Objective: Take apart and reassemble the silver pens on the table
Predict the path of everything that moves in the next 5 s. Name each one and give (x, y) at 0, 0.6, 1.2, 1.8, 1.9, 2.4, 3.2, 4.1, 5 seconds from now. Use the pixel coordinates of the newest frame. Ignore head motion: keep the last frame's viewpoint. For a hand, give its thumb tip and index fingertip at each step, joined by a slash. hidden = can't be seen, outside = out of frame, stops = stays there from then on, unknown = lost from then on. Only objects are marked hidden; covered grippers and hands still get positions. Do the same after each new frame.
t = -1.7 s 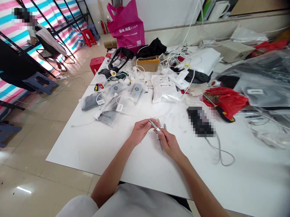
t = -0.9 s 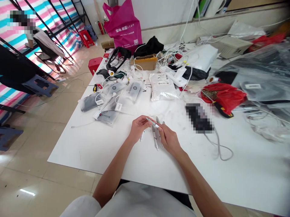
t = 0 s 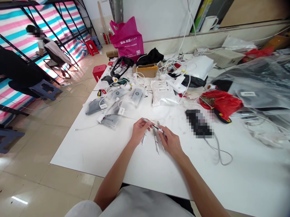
left hand: (152, 122)/(151, 123) (148, 120)/(149, 120) (149, 120)/(149, 120) (145, 118)/(146, 118) (145, 118)/(147, 118) (151, 122)/(153, 122) (151, 123)/(155, 121) (155, 125)/(159, 124) (147, 119)/(149, 120)
right hand: (160, 133)/(158, 127) (161, 133)/(158, 125) (160, 133)/(158, 128) (160, 133)/(158, 129) (161, 133)/(158, 129) (160, 133)/(159, 128) (157, 132)/(154, 130) (155, 134)/(153, 131) (162, 131)/(160, 127)

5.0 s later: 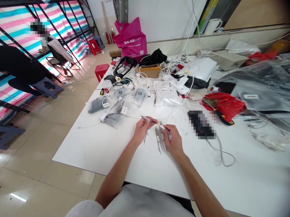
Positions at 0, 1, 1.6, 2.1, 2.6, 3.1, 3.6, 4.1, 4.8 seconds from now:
silver pen: (165, 130) (166, 131) (162, 129) (162, 130) (162, 130) (159, 128) (159, 130) (165, 127) (194, 136)
silver pen: (146, 139) (146, 139) (146, 139) (146, 139) (146, 139) (146, 139) (146, 139) (148, 132) (151, 126)
left hand: (150, 119)/(152, 119) (150, 119)/(152, 119) (161, 127)/(162, 126) (161, 128)/(163, 128) (161, 128)/(162, 128) (160, 128)/(162, 128) (155, 123)/(157, 122) (156, 125)/(162, 120) (153, 129)/(151, 125)
right hand: (165, 131)/(163, 127) (165, 131)/(162, 127) (163, 132)/(162, 129) (162, 132)/(162, 131) (162, 132)/(162, 133) (161, 133)/(160, 135) (161, 133)/(159, 135) (174, 125)/(168, 129) (210, 125)/(208, 134)

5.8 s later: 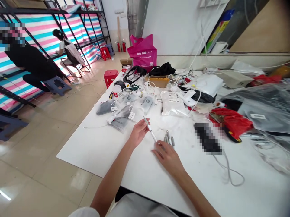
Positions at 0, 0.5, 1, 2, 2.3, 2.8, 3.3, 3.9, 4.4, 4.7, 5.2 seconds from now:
silver pen: (150, 131) (166, 133) (160, 136) (163, 138) (161, 136) (161, 135) (157, 136) (159, 136) (162, 137) (166, 138) (170, 143)
black pen refill: hidden hidden hidden hidden hidden hidden hidden (158, 134) (158, 132) (163, 133) (168, 141)
silver pen grip section: hidden hidden hidden hidden hidden hidden hidden (152, 128) (152, 126) (148, 124) (165, 137)
left hand: (146, 124)/(149, 120) (153, 129)/(158, 125) (155, 130)/(160, 127) (157, 132)/(160, 130) (158, 132)/(160, 132) (159, 134)/(159, 128) (159, 132)/(157, 133) (155, 128)/(152, 130) (152, 127)/(153, 122) (146, 122)/(148, 119) (162, 133)/(165, 137)
right hand: (155, 151)/(153, 145) (164, 134)/(162, 134) (161, 139)/(157, 135) (163, 138)/(158, 135) (162, 138)/(159, 138) (161, 137)/(160, 137) (160, 138)/(159, 137) (161, 139)/(160, 137) (162, 138)/(161, 137) (164, 138)/(163, 137) (167, 139)/(164, 135)

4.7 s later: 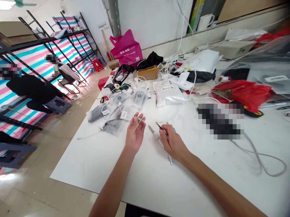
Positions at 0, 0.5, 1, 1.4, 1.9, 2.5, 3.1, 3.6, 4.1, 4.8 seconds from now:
silver pen: (164, 131) (169, 136) (168, 140) (168, 140) (169, 140) (169, 140) (169, 141) (166, 137) (165, 136) (170, 138)
black pen refill: (159, 126) (164, 134) (163, 139) (164, 140) (164, 140) (165, 140) (164, 141) (162, 137) (161, 136) (165, 137)
silver pen grip section: (139, 119) (160, 130) (161, 135) (160, 134) (160, 134) (160, 134) (160, 135) (158, 133) (157, 133) (160, 131)
left hand: (136, 118)/(138, 114) (156, 126)/(161, 129) (148, 120)/(160, 119) (148, 120)/(163, 120) (148, 120)/(163, 120) (148, 120)/(162, 120) (148, 121)/(160, 120) (151, 124)/(163, 120) (156, 127)/(164, 123) (155, 125)/(160, 125)

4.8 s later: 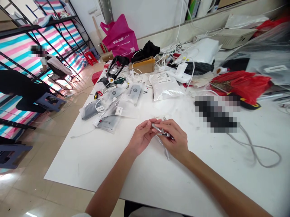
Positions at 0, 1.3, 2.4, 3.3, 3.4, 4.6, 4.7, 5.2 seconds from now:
silver pen: (166, 134) (163, 136) (163, 134) (163, 130) (164, 129) (166, 131) (166, 131) (173, 126)
black pen refill: (161, 134) (160, 136) (159, 133) (156, 125) (155, 124) (161, 127) (161, 127) (148, 117)
silver pen grip section: (156, 127) (155, 131) (150, 125) (142, 124) (140, 123) (148, 128) (149, 128) (132, 121)
left hand: (150, 121)/(156, 120) (145, 118)/(159, 116) (143, 119)/(148, 118) (150, 121)/(152, 122) (147, 120)/(150, 121) (159, 127)/(160, 126) (160, 127)/(160, 126) (140, 116)/(142, 117)
right hand: (158, 129)/(155, 127) (159, 131)/(153, 129) (156, 130)/(154, 128) (156, 128)/(155, 128) (159, 128)/(157, 128) (165, 129)/(162, 129) (165, 129)/(162, 128) (167, 124)/(167, 123)

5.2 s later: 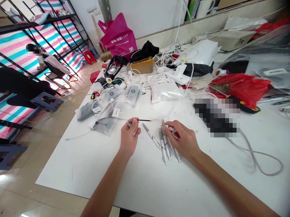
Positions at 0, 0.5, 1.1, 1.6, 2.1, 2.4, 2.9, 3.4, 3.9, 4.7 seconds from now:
silver pen: (171, 130) (174, 134) (166, 135) (168, 128) (168, 133) (168, 130) (172, 125) (166, 128) (173, 123) (179, 123)
black pen refill: (145, 121) (156, 127) (152, 128) (144, 122) (147, 122) (145, 123) (145, 123) (156, 132) (161, 137) (150, 127)
silver pen grip section: (129, 124) (139, 128) (139, 125) (134, 127) (139, 129) (136, 129) (138, 129) (143, 129) (147, 131) (139, 129)
left hand: (137, 119)/(139, 120) (147, 124)/(149, 126) (144, 122)/(150, 125) (137, 119)/(141, 118) (138, 120)/(143, 119) (138, 121)/(142, 120) (138, 120)/(142, 119) (151, 126)/(158, 126) (156, 128)/(161, 131) (145, 122)/(148, 122)
right hand: (165, 128)/(165, 127) (166, 132)/(164, 130) (160, 135)/(160, 136) (166, 128)/(160, 117) (161, 132)/(159, 127) (162, 129)/(163, 127) (166, 126)/(167, 122) (161, 131)/(165, 124) (167, 129)/(173, 115) (176, 120)/(179, 113)

